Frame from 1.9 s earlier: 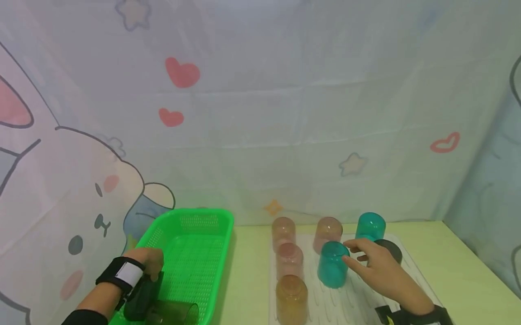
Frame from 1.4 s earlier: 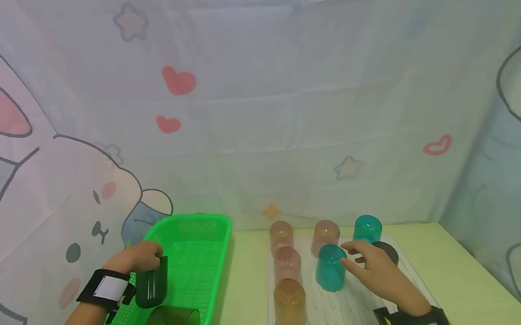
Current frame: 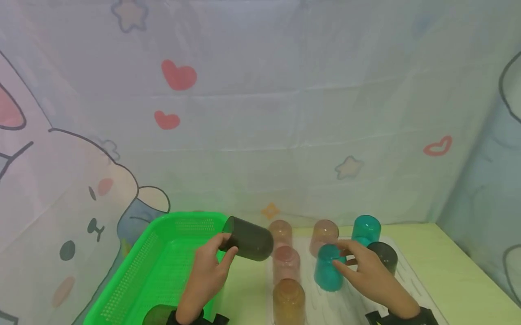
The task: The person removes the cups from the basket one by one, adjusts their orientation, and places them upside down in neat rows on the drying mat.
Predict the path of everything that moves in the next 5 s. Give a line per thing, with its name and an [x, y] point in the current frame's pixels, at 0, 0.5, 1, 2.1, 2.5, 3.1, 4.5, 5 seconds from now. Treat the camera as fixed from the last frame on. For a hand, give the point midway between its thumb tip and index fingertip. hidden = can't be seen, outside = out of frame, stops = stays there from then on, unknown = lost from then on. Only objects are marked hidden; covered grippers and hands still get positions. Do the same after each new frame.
dark gray translucent cup: [248, 238] [287, 235] [305, 243] [324, 255] [333, 268] [338, 296] [340, 302] [340, 302]
left hand: [247, 237] [280, 236] [296, 244] [288, 247] [276, 253] [263, 265] [243, 265] [209, 269]
right hand: [333, 244] [327, 240] [325, 239] [336, 240] [336, 249] [336, 277] [340, 270] [338, 265]

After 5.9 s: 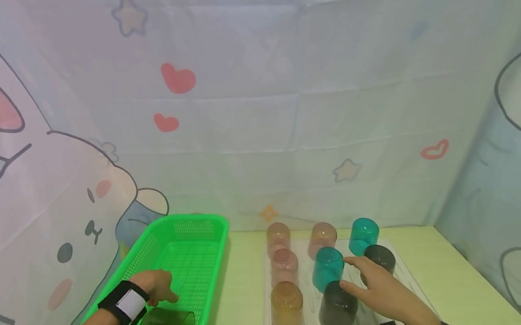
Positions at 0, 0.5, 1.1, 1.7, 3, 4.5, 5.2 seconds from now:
amber translucent cup: [169, 318] [169, 318] [174, 317] [179, 315] [181, 290] [225, 263] [274, 270]
left hand: [186, 289] [181, 295] [189, 296] [191, 304] [192, 269] [226, 248] [267, 254]

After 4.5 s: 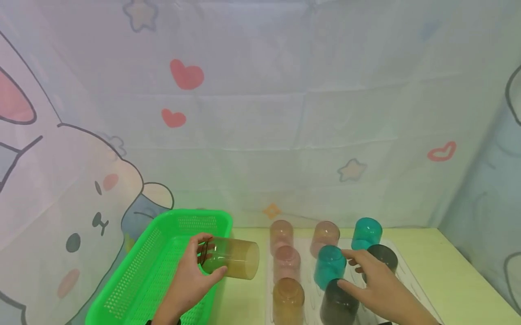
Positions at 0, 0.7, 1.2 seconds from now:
amber translucent cup: [230, 257] [277, 264] [282, 266]
left hand: [230, 244] [270, 250] [280, 251]
right hand: [338, 257] [307, 260] [294, 260]

